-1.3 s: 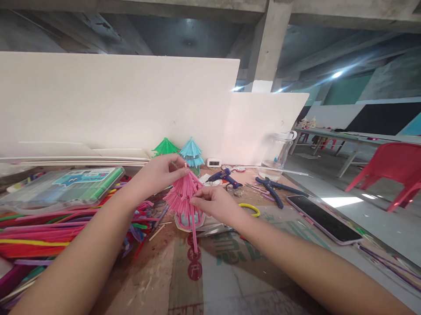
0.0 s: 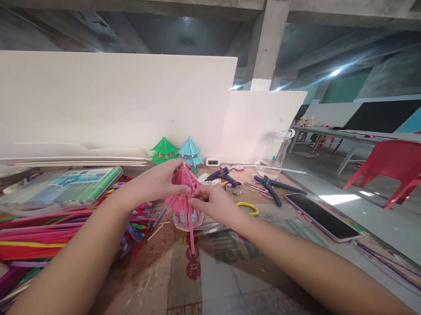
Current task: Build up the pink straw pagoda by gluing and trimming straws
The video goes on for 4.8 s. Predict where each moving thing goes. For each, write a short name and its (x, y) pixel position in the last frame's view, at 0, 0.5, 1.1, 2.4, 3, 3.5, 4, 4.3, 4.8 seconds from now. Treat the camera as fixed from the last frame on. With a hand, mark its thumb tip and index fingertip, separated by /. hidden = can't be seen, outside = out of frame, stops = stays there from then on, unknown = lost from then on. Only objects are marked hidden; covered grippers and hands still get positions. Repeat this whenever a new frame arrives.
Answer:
long pink straw: (191, 221) (191, 222) (193, 223) (192, 221) (191, 221) (175, 222) (178, 224) (177, 222) (185, 224)
scissors with red and yellow handles: (235, 221) (235, 221) (235, 221) (235, 221) (235, 221) (235, 221) (236, 223) (236, 222) (255, 210)
left hand: (189, 188)/(188, 177) (188, 188)/(189, 174) (189, 189)/(191, 176) (191, 187)/(186, 179) (190, 166)/(189, 170) (183, 161)/(182, 167) (186, 161)/(183, 166) (182, 160)/(181, 167) (189, 163)/(188, 169)
right hand: (190, 201)/(193, 205) (189, 202)/(192, 206) (192, 191)/(198, 197) (194, 189)/(197, 197) (202, 183)/(207, 193) (236, 219)/(230, 214) (250, 226)/(226, 221) (241, 221)/(230, 222) (265, 225)/(251, 219)

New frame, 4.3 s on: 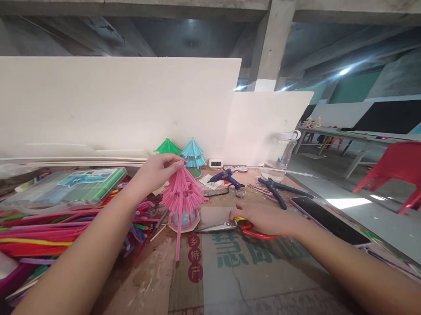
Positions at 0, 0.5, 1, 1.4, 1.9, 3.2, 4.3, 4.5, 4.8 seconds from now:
long pink straw: (180, 223) (187, 225) (186, 227) (186, 229) (189, 236) (185, 232) (186, 237) stops
scissors with red and yellow handles: (239, 225) (261, 213) (241, 204) (232, 204) (230, 205) stops
left hand: (185, 162)/(184, 168) (192, 164)/(191, 170) stops
right hand: (244, 223)/(232, 224) (269, 229)/(254, 222) (248, 214)/(237, 211) (229, 202)/(230, 211) (231, 211)/(226, 215) (231, 212)/(223, 214) (229, 216)/(222, 216) (229, 210)/(223, 215) (230, 209)/(223, 215)

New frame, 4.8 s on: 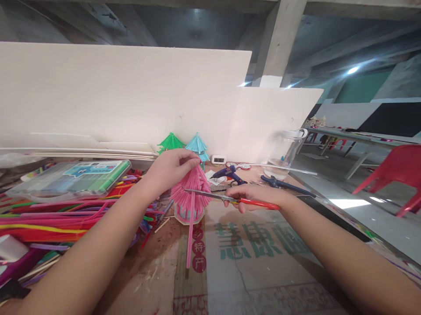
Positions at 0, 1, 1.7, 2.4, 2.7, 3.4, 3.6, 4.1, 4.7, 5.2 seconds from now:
pink straw pagoda: (191, 192) (190, 189) (195, 187) (199, 187) (199, 189) (204, 188) (204, 188) (205, 187) (199, 187) (197, 188)
long pink straw: (191, 227) (184, 236) stops
scissors with red and yellow handles: (233, 199) (233, 209) (240, 214) stops
left hand: (200, 159)/(199, 164) (196, 158)/(195, 164) (202, 170)/(200, 155) (202, 183)/(202, 151) (204, 170)/(206, 159) (208, 166)/(210, 167) (210, 167)/(212, 167) (208, 167)/(209, 166) (204, 161)/(202, 160) (201, 161)/(197, 162)
right hand: (234, 204)/(227, 210) (234, 222)/(227, 213) (253, 221)/(234, 212) (233, 198)/(234, 202) (213, 173)/(217, 179) (210, 178)/(213, 181) (211, 176)/(213, 182) (231, 156)/(234, 165) (243, 144)/(244, 154) (247, 145)/(244, 151)

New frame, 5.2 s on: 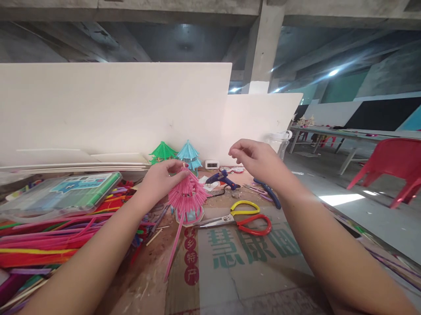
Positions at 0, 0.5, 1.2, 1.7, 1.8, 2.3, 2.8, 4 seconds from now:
left hand: (190, 170)/(187, 170) (192, 173)/(191, 173) (185, 167)/(187, 163) (172, 176)/(171, 170) (165, 182)/(166, 176) (186, 212)/(187, 198) (183, 207)/(186, 200) (182, 209)/(186, 196)
right hand: (233, 152)/(231, 158) (225, 155)/(232, 164) (221, 161)/(223, 170) (245, 174)/(247, 181) (253, 182)/(248, 183) (251, 190)/(247, 190) (257, 186)/(252, 181) (213, 174)/(205, 169)

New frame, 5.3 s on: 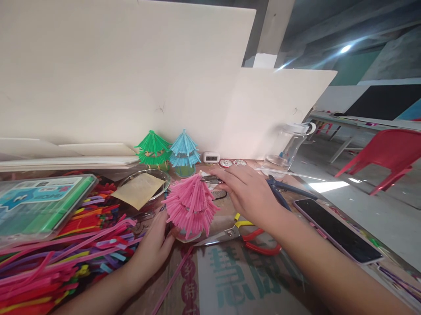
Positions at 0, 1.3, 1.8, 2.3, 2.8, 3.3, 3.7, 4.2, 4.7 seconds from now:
right hand: (222, 184)/(210, 174) (221, 184)/(210, 175) (221, 186)/(212, 175) (220, 186)/(209, 179) (220, 187)/(208, 180) (221, 187)/(209, 179) (221, 187)/(208, 180) (219, 193)/(206, 187) (217, 194)/(204, 189)

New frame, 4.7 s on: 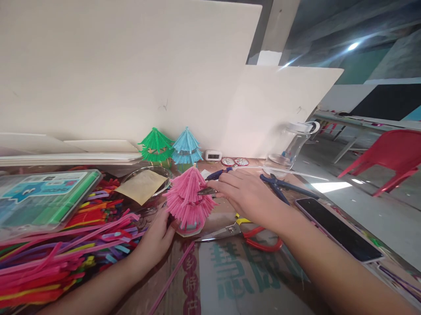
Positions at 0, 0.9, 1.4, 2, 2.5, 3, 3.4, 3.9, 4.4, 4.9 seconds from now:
left hand: (179, 217)/(183, 209) (179, 217)/(183, 209) (179, 217)/(183, 212) (179, 218)/(183, 210) (179, 218)/(183, 210) (180, 218)/(182, 206) (179, 217)/(180, 198) stops
right hand: (219, 191)/(206, 185) (220, 190)/(207, 185) (224, 186)/(213, 179) (223, 188)/(210, 184) (224, 187)/(209, 182) (224, 186)/(212, 178) (223, 189)/(210, 185) stops

